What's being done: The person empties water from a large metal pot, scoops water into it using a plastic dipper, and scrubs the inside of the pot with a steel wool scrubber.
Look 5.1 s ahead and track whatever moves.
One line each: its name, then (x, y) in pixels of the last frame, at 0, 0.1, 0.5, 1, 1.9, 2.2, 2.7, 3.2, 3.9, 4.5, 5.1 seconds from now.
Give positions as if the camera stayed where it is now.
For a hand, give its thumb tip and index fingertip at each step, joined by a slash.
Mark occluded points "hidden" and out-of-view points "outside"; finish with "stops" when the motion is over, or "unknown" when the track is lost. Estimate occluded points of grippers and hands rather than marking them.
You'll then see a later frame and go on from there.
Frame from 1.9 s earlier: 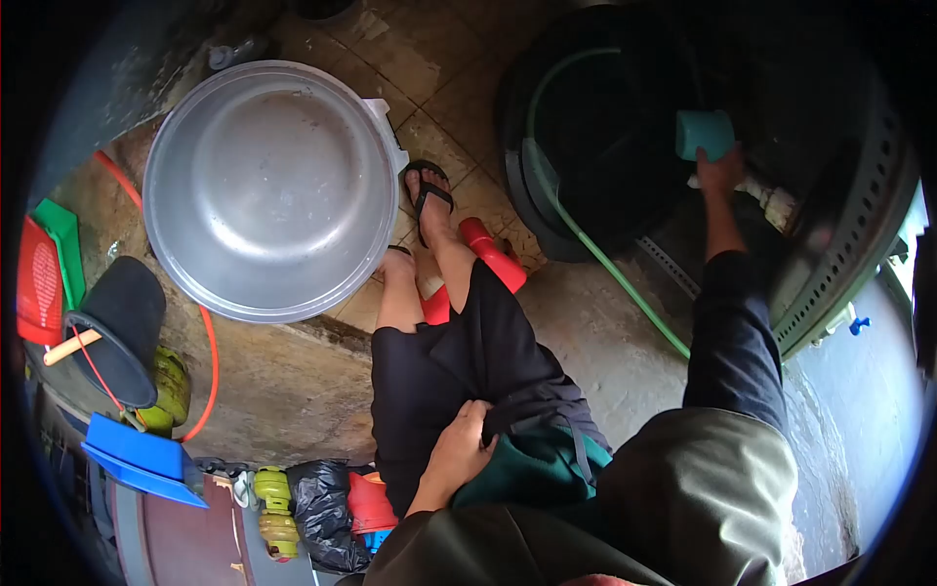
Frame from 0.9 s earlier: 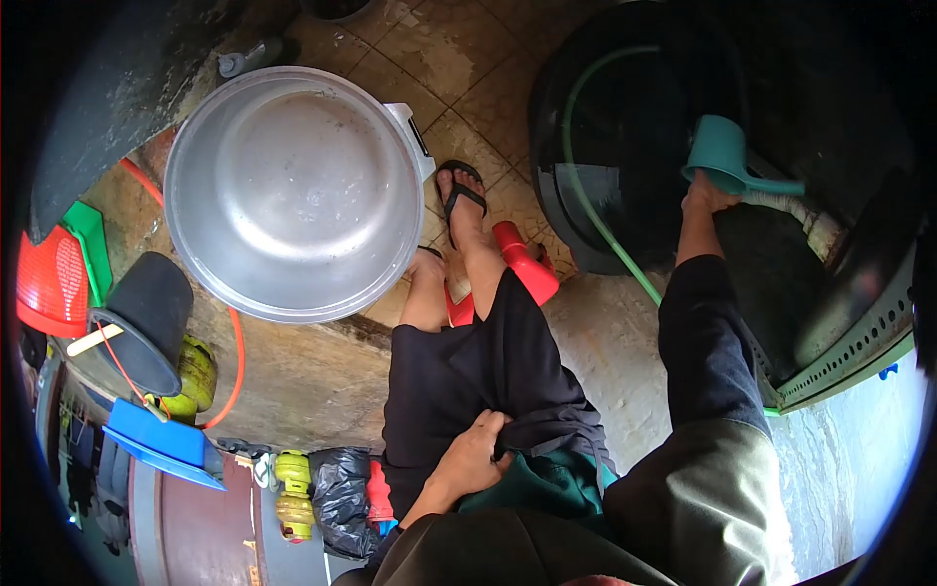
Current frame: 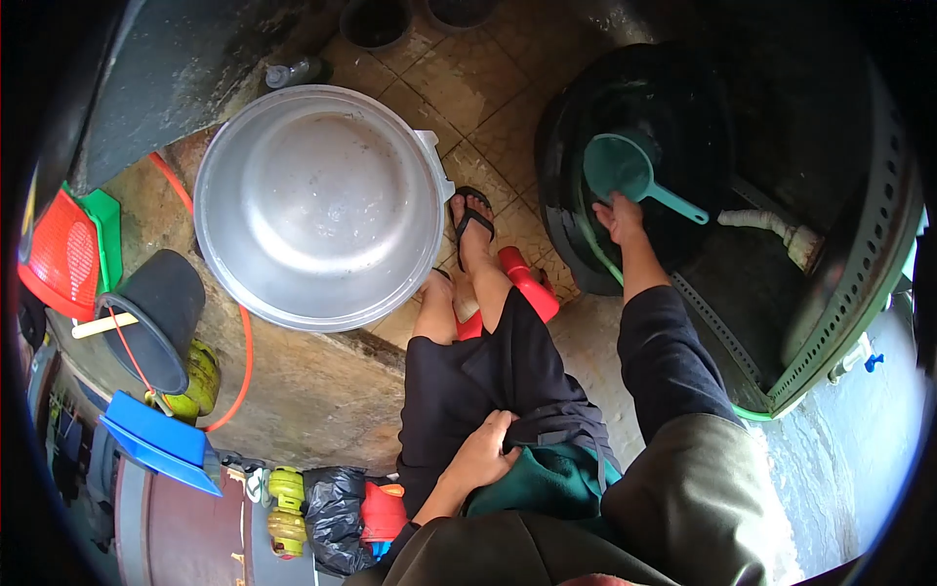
teal plastic dipper: (619, 168) (620, 168) (600, 173) (632, 143) (643, 152) (650, 152) (645, 110) (656, 159) (684, 39) outside (647, 161)
left hand: (520, 450)/(516, 420) (519, 452)/(514, 420) (520, 449)/(512, 417) (520, 444)/(509, 410) (520, 443)/(515, 413) (512, 446)/(508, 416) (508, 446)/(512, 419) (512, 447)/(510, 417) (525, 435)/(518, 404) (535, 430)/(526, 401) (542, 424)/(530, 392)
right hand: (612, 190)/(610, 193) (606, 195)/(603, 195) (577, 198)/(572, 192) (603, 171)/(595, 160) (640, 193)/(636, 200) (654, 197)/(652, 204) (634, 156)/(617, 159) (611, 190)/(625, 188) (601, 60)/(604, 60) outside (607, 202)/(617, 189)

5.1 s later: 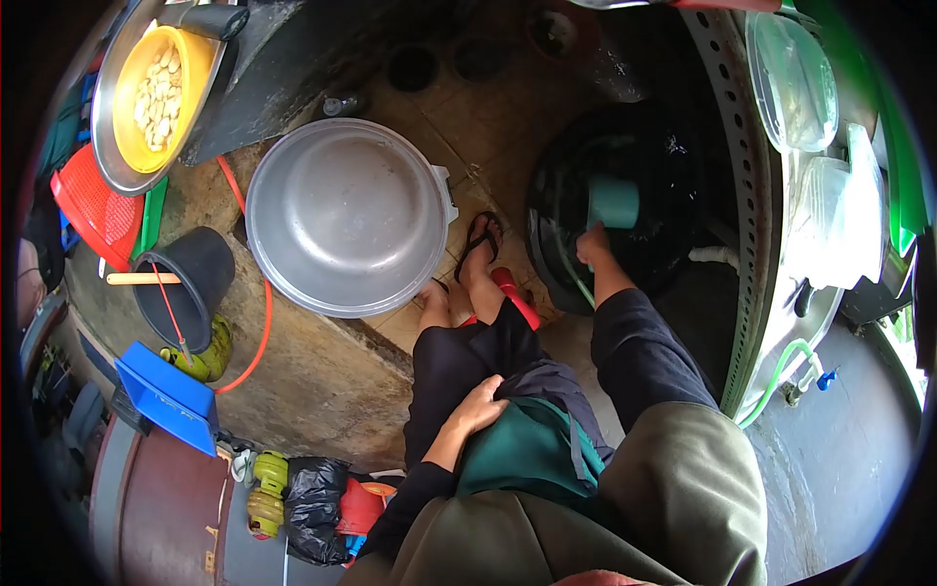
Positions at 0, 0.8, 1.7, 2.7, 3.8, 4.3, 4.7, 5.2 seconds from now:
teal plastic dipper: (613, 202) (563, 246) (526, 132) (599, 202) (638, 36) (618, 207) (584, 225) (515, 255)
right hand: (583, 235)/(594, 225) (584, 305)/(593, 296) (583, 140)/(575, 156) (598, 243)/(592, 244) (655, 83)/(636, 62) (605, 239)/(608, 236) (600, 275)/(604, 261) (544, 326)/(546, 306)

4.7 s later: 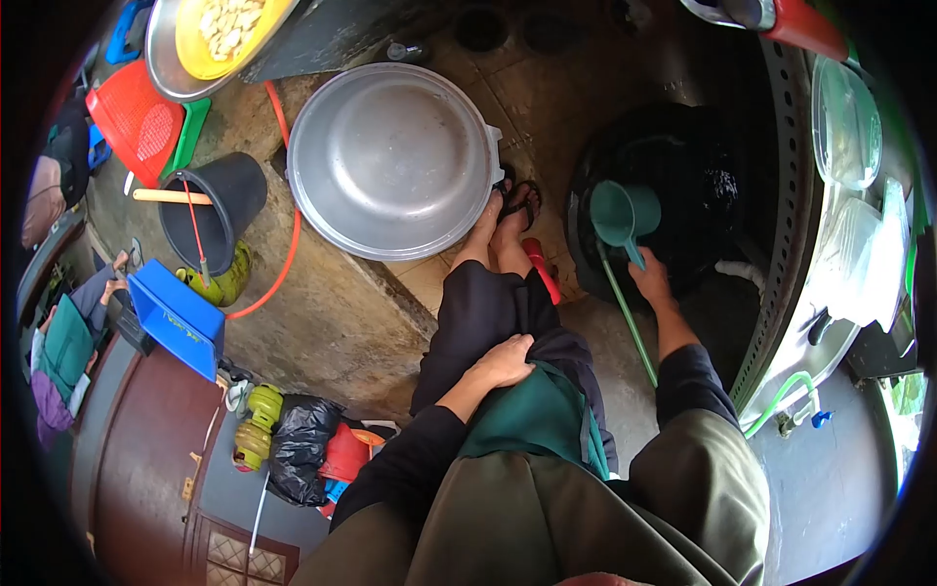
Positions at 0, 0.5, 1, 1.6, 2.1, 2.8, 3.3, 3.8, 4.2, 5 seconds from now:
teal plastic dipper: (624, 212) (555, 226) (454, 168) (671, 162) (673, 223) stops
left hand: (533, 366)/(528, 342) (538, 366)/(532, 344) (538, 369)/(531, 344) (541, 366)/(537, 344) (526, 366)/(522, 347) (465, 370)/(467, 355) (425, 380)/(430, 366) (422, 386)/(429, 358) (510, 356)/(521, 340) (536, 306)/(540, 290)
right hand: (631, 263)/(636, 250) (570, 300)/(575, 281) (512, 239)/(491, 214) (647, 243)/(670, 213) (579, 319)/(570, 314) (548, 331)/(545, 326) (533, 382)/(532, 373) (492, 225)/(492, 214) (547, 63)/(550, 44) (548, 39)/(546, 29)

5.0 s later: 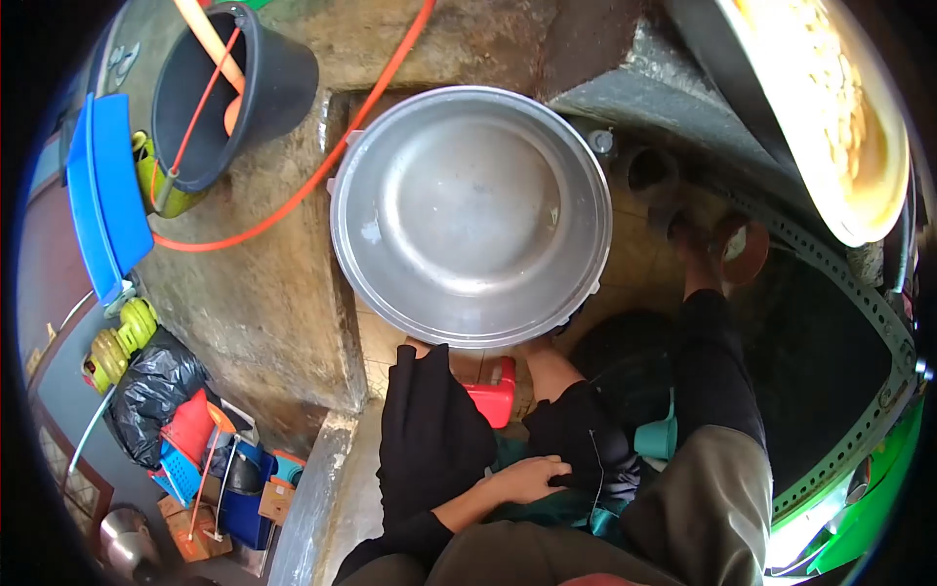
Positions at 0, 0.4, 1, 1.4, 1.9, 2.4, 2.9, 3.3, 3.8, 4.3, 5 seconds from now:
steel wool scrubber: (663, 223) (703, 272) (484, 266) (440, 264) (498, 276) (491, 310) (467, 319) (479, 331) (496, 309) (574, 267) (443, 317)
large metal pot: (470, 215) (470, 215) (470, 215) (480, 221) (493, 221) (480, 236) (473, 239) (475, 238) (484, 237) (495, 236) (475, 242)
left hand: (564, 491)/(568, 474) (561, 492)/(564, 466) (532, 502)/(542, 477) (496, 517)/(515, 495) (493, 518)/(509, 495) (486, 523)/(504, 497) (476, 522)/(492, 496) (489, 524)/(503, 494) (498, 523)/(514, 494) (490, 527)/(506, 499) (503, 526)/(516, 500)
right hand: (674, 223)/(677, 210) (717, 265)/(719, 263) (526, 281)/(514, 263) (438, 283)/(458, 273) (510, 287)/(510, 247) (488, 319)/(500, 287) (466, 325)/(470, 303) (476, 344)/(473, 327) (500, 323)/(500, 311) (532, 278)/(534, 268) (438, 322)/(434, 309)

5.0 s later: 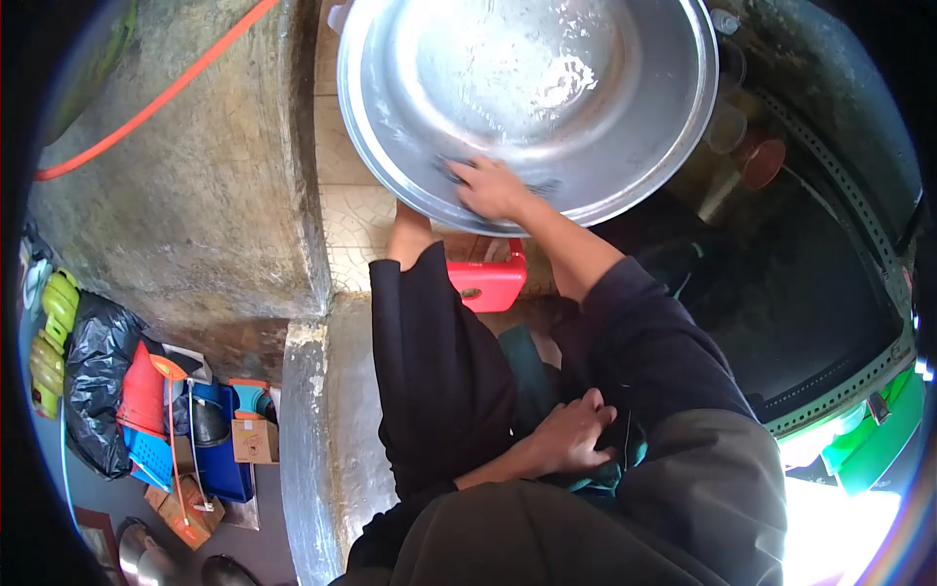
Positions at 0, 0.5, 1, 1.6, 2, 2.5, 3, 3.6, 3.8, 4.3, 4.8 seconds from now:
steel wool scrubber: (466, 179) (500, 217) (511, 197) (524, 160) (394, 110) (391, 79) (434, 69) (498, 91) (515, 114) (528, 135) (528, 135)
large metal pot: (527, 81) (530, 79) (528, 76) (531, 75) (512, 56) (511, 43) (523, 58) (542, 67) stops
left hand: (608, 454)/(607, 417) (611, 452)/(612, 414) (607, 457)/(607, 417) (601, 455)/(599, 412) (602, 456)/(602, 411) (605, 452)/(603, 405) (598, 460)/(603, 413) (594, 448)/(592, 404) (592, 427)/(582, 389) (489, 474)/(444, 448) (493, 523)/(461, 494)
right hand: (462, 185)/(450, 167) (508, 227)/(492, 217) (518, 207)/(514, 194) (533, 164)/(523, 152) (377, 111)/(383, 80) (385, 75)/(383, 40) (447, 58)/(418, 54) (518, 119)/(507, 80) (541, 178)/(538, 151) (668, 355)/(652, 329) (707, 401)/(708, 357)

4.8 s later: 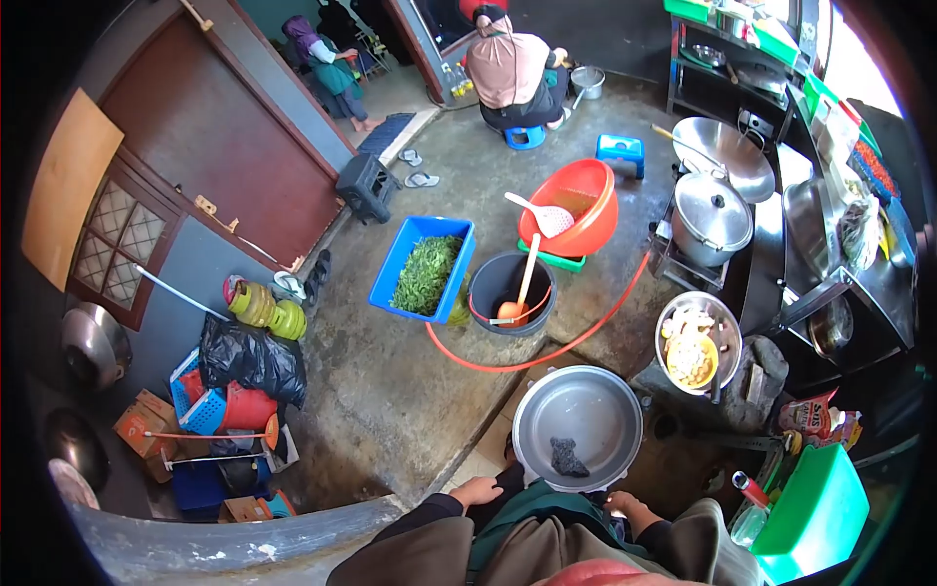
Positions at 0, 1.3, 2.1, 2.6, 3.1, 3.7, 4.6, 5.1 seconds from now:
large metal pot: (577, 428) (577, 428) (577, 428) (577, 428) (577, 428) (577, 428) (558, 456) (542, 477)
left hand: (501, 491)/(495, 486) (493, 532)/(508, 527) (519, 511)/(524, 511) (522, 505)/(524, 506) (520, 495)/(521, 495) (506, 394)/(510, 383) (494, 513)/(494, 505) (501, 492)/(510, 486)
right hand: (602, 508)/(606, 500) (524, 520)/(529, 521) (507, 519)/(512, 520) (513, 506)/(516, 506) (518, 491)/(519, 491) (468, 479)/(473, 473) (522, 485)/(528, 478) (506, 498)/(507, 499)

